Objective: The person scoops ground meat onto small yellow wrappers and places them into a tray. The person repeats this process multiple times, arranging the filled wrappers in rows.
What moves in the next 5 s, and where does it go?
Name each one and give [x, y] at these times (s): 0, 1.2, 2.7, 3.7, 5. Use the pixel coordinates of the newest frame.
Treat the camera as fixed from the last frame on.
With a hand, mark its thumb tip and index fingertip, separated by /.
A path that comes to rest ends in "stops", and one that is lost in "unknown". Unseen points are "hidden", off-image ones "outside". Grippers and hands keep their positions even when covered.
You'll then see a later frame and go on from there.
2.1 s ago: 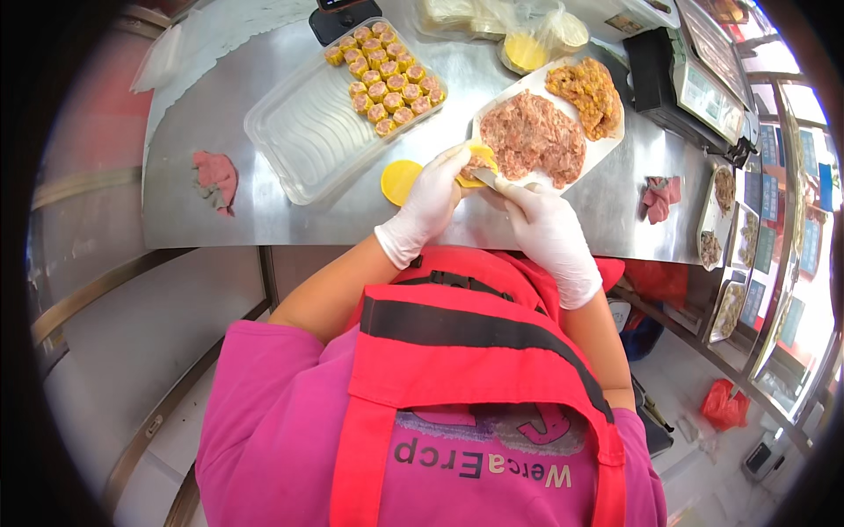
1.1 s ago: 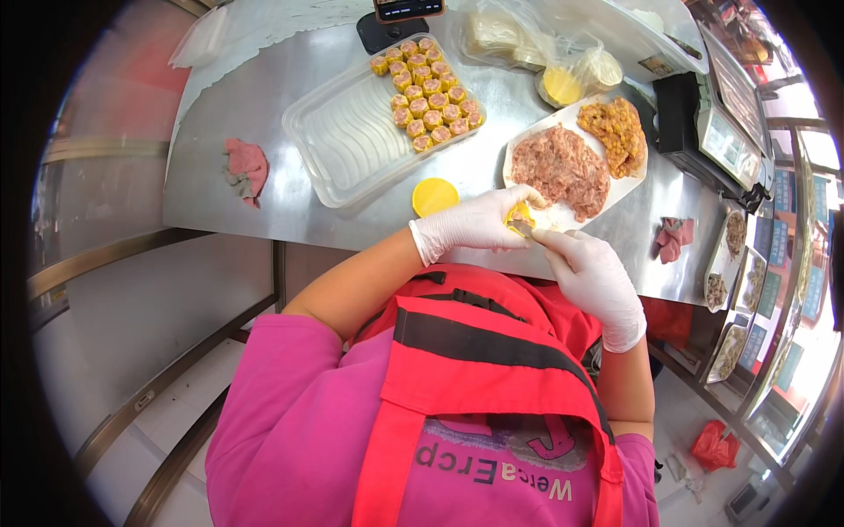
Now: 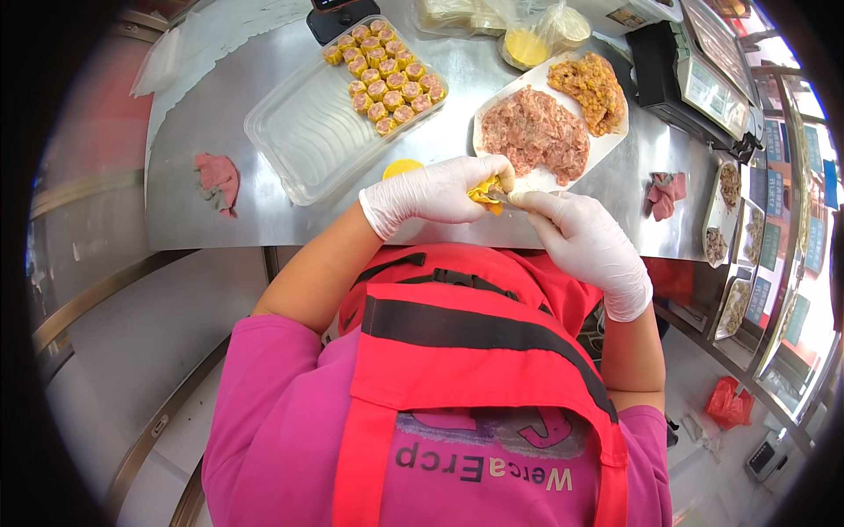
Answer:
metal spatula: [504, 199] [493, 211] [542, 186] [491, 195] [517, 177]
yellow dumpling wrapper with meat filling: [487, 192] [482, 206] [459, 171] [474, 182] [456, 182]
left hand: [482, 213]/[504, 193] [480, 219]/[488, 206] [477, 188]/[483, 163] [491, 195]/[486, 186] [476, 198]/[454, 195]
right hand: [535, 220]/[520, 205] [519, 232]/[506, 214] [561, 208]/[551, 189] [520, 224]/[507, 202] [527, 195]/[520, 181]

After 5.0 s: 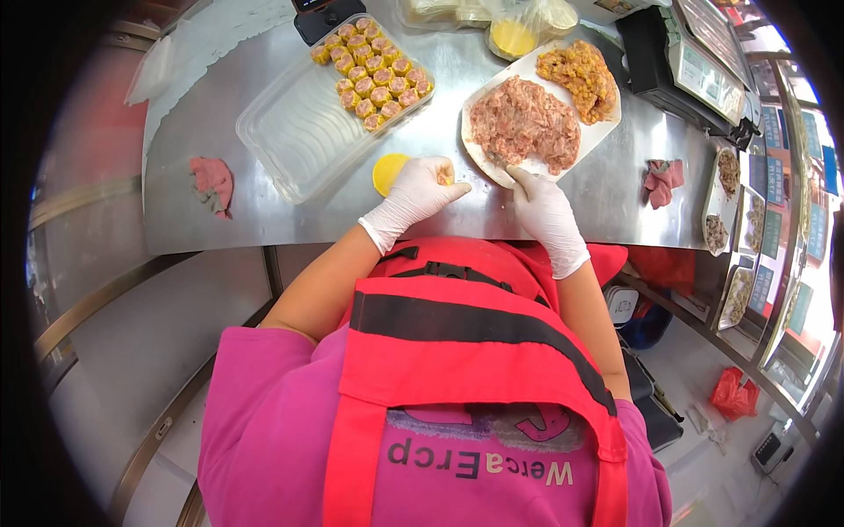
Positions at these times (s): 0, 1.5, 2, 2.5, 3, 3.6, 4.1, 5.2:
metal spatula: [508, 169] [543, 181] [503, 175] [563, 175] [521, 174] [500, 173] [531, 173] [514, 167]
yellow dumpling wrapper with meat filling: [446, 175] [481, 148] [479, 156] [454, 150] [460, 150] [454, 154] [453, 144] [440, 159]
left hand: [467, 191]/[445, 189] [511, 165]/[495, 156] [504, 184]/[499, 172] [479, 182]/[475, 120] [489, 167]/[484, 151] [476, 170]/[467, 156] [471, 157]/[480, 140] [462, 174]/[465, 156]
right hand: [519, 186]/[512, 172] [562, 203]/[555, 176] [534, 202]/[529, 187] [565, 197]/[563, 177] [540, 198]/[533, 175] [517, 205]/[511, 183] [545, 199]/[540, 169] [529, 200]/[523, 167]

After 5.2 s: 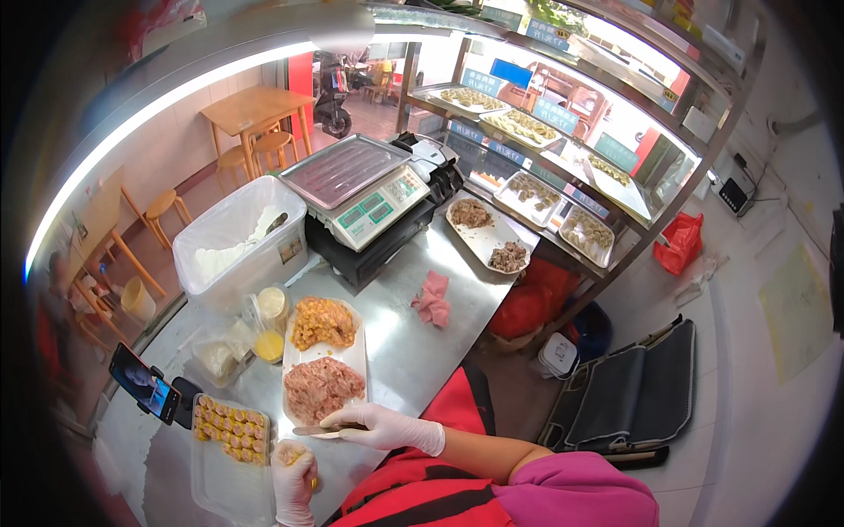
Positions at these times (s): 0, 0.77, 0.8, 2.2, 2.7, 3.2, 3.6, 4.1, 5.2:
metal spatula: [318, 430] [324, 433] [323, 436] [316, 440] [311, 445] [303, 419] [290, 434] [301, 431] [337, 420]
yellow dumpling wrapper with meat filling: [293, 456] [264, 466] [264, 467] [257, 474] [252, 479] [235, 466] [239, 474] [234, 480] [211, 448]
left hand: [309, 453]/[302, 443] [313, 441]/[303, 438] [313, 441]/[305, 439] [310, 451]/[301, 454] [306, 455]/[298, 459] [282, 443]/[253, 424] [285, 441]/[276, 443] [267, 456]/[266, 461] [228, 446]/[221, 436]
right hand: [343, 436]/[323, 425] [353, 432]/[334, 426] [350, 435]/[330, 429] [341, 434]/[319, 432] [336, 442]/[316, 440] [327, 428]/[311, 419] [312, 439]/[292, 430] [321, 436]/[304, 428] [357, 423]/[343, 415]

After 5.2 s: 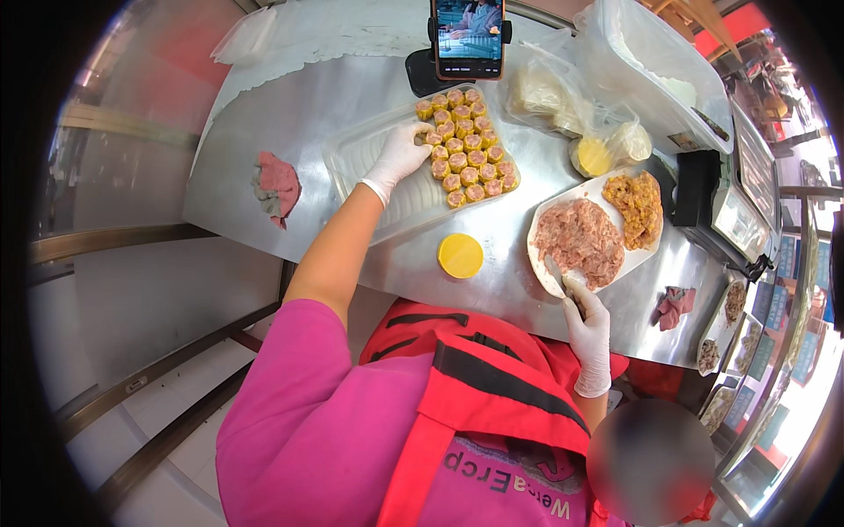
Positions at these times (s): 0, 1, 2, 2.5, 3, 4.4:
metal spatula: [558, 275] [558, 281] [542, 288] [543, 288] [554, 280] [549, 264]
yellow dumpling wrapper: [460, 256] [460, 256] [460, 256] [463, 262] [461, 241] [528, 268]
left hand: [429, 146]/[432, 131] [442, 184]/[443, 169] [461, 279]/[458, 277] [469, 279]/[466, 273] [434, 209]/[449, 209] [516, 235]/[527, 240]
right hand: [567, 301]/[567, 281] [566, 302]/[566, 283] [554, 310]/[553, 292] [554, 312]/[553, 294] [560, 306]/[561, 284] [556, 274]/[549, 262]

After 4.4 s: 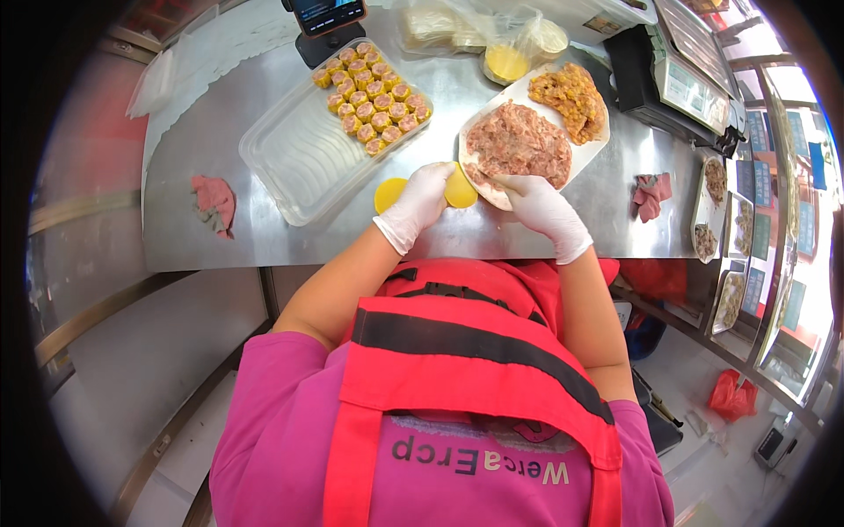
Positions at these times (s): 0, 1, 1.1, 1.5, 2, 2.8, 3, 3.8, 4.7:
metal spatula: [493, 182] [479, 188] [475, 187] [470, 185] [478, 196] [486, 215] stops
yellow dumpling wrapper: [459, 186] [462, 188] [461, 180] [453, 171] [457, 189] [469, 215] [467, 210] [469, 211] [471, 218]
left hand: [451, 165]/[466, 166] [450, 163]/[475, 161] [445, 157]/[470, 155] [449, 158]/[466, 152] [466, 205]/[466, 180] [486, 245]/[509, 194] [462, 232]/[483, 171] [476, 249]/[500, 179] [472, 232]/[475, 217]
right hand: [502, 189]/[494, 180] [496, 214]/[490, 190] [494, 216]/[484, 193] [496, 210]/[483, 192] [511, 217]/[493, 201] [512, 234]/[499, 223] [516, 229]/[497, 215] [521, 232]/[498, 214] [511, 238]/[503, 224]

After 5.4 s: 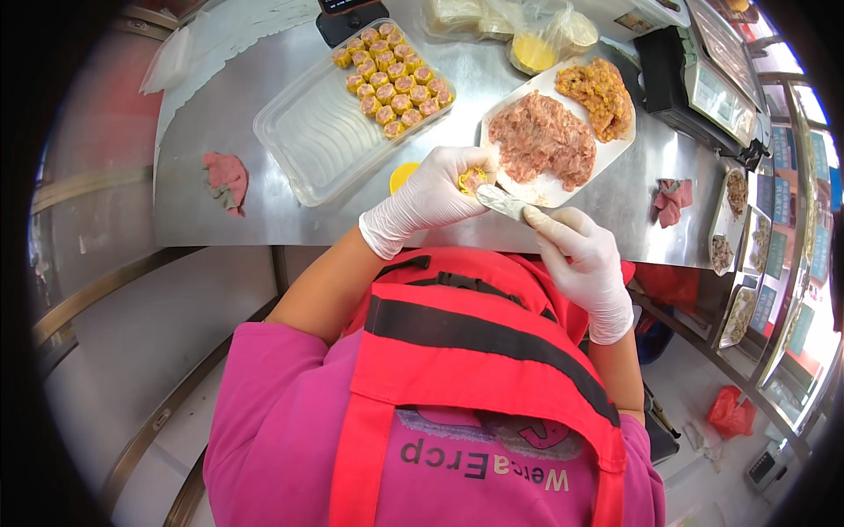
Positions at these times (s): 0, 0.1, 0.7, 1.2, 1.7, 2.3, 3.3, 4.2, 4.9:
metal spatula: [505, 203] [520, 199] [522, 182] [541, 189] [536, 204] [507, 197] [521, 191] [509, 188] [548, 186]
yellow dumpling wrapper: [473, 180] [475, 182] [463, 196] [479, 193] [470, 193] [477, 184] [481, 177] [476, 173] [487, 169]
left hand: [502, 201]/[488, 188] [502, 202]/[488, 193] [475, 210]/[473, 198] [492, 209]/[483, 199] [483, 210]/[473, 198] [489, 197]/[488, 184] [510, 196]/[501, 181] [510, 192]/[510, 179] [505, 196]/[512, 157]
right hand: [544, 236]/[528, 211] [552, 235]/[541, 210] [541, 205]/[535, 192] [558, 207]/[542, 193] [559, 221]/[549, 209] [530, 216]/[513, 199] [559, 231]/[542, 205] [552, 227]/[537, 199] [569, 222]/[558, 195]

